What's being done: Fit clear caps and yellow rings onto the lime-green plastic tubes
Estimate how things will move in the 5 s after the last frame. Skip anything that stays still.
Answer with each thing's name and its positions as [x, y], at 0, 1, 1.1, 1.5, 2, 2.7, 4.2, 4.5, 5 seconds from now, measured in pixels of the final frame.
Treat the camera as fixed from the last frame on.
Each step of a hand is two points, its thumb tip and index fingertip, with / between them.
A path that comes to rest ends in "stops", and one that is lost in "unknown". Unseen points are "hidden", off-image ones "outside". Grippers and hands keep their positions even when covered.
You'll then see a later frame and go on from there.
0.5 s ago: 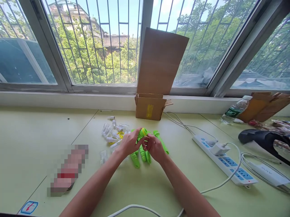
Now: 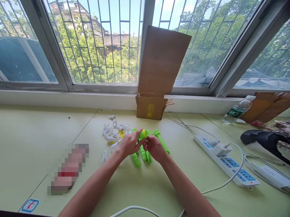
left hand: [144, 140]/[143, 131] [146, 140]/[145, 133] [146, 140]/[145, 133] [144, 139]/[143, 132] [144, 139]/[143, 134] [144, 137]/[144, 134] [142, 135]/[140, 143] [144, 138]/[140, 138] [143, 136]/[140, 139]

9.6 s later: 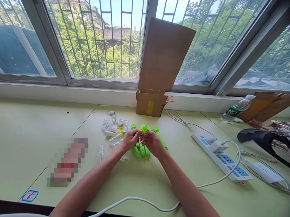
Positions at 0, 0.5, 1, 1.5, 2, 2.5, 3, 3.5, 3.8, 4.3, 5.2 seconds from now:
left hand: [142, 132]/[139, 139] [141, 132]/[139, 141] [142, 132]/[139, 140] [140, 131]/[139, 141] [141, 131]/[139, 138] [138, 130]/[139, 141] [143, 133]/[141, 135] [142, 132]/[140, 135] [144, 135]/[137, 133] [142, 132]/[138, 136] [138, 128]/[138, 136]

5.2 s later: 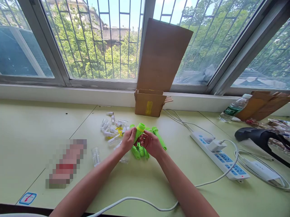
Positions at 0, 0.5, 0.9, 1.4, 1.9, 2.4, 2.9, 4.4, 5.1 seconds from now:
lime-green plastic tube: [138, 133] [137, 133] [136, 131] [139, 133] [138, 134] [138, 135] [140, 136] [139, 136] [144, 140]
left hand: [137, 129]/[137, 136] [136, 129]/[138, 137] [134, 127]/[136, 134] [138, 130]/[138, 134] [137, 130]/[138, 134] [132, 127]/[133, 130] [129, 127]/[129, 126] [125, 130]/[126, 127] [133, 121]/[131, 120]
right hand: [144, 130]/[143, 135] [143, 132]/[141, 132] [146, 129]/[140, 129] [140, 133]/[138, 132] [139, 133]/[138, 133] [143, 131]/[141, 134] stops

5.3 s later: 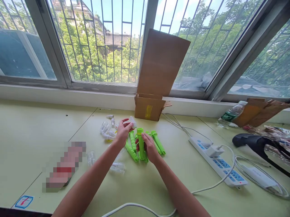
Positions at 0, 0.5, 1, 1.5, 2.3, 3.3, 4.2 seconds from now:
small translucent insert with red dot: [131, 122] [137, 123] [137, 126] [138, 129] [140, 125] stops
clear plastic cap: [117, 168] [117, 168] [117, 168] [117, 168] [117, 168] [117, 168] [117, 176]
clear plastic cap: [91, 159] [91, 159] [91, 159] [91, 159] [91, 159] [104, 128] hidden
left hand: [133, 123]/[129, 120] [137, 126]/[134, 117] [140, 126]/[135, 122] [139, 126]/[137, 121] [108, 156]/[113, 143] [117, 138]/[114, 129] [119, 180]/[125, 160]

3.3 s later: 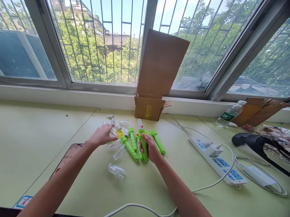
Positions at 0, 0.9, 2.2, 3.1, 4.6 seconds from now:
small translucent insert with red dot: [140, 124] [141, 124] [137, 128] [137, 128] [132, 126]
clear plastic cap: [116, 171] [119, 175] [130, 120] [137, 124] [132, 122]
left hand: [117, 138]/[115, 129] [119, 180]/[125, 159] [138, 122]/[132, 119] [141, 127]/[137, 120] [135, 122]/[131, 118]
right hand: [143, 134]/[139, 137] [143, 134]/[140, 137] [139, 138]/[137, 138] stops

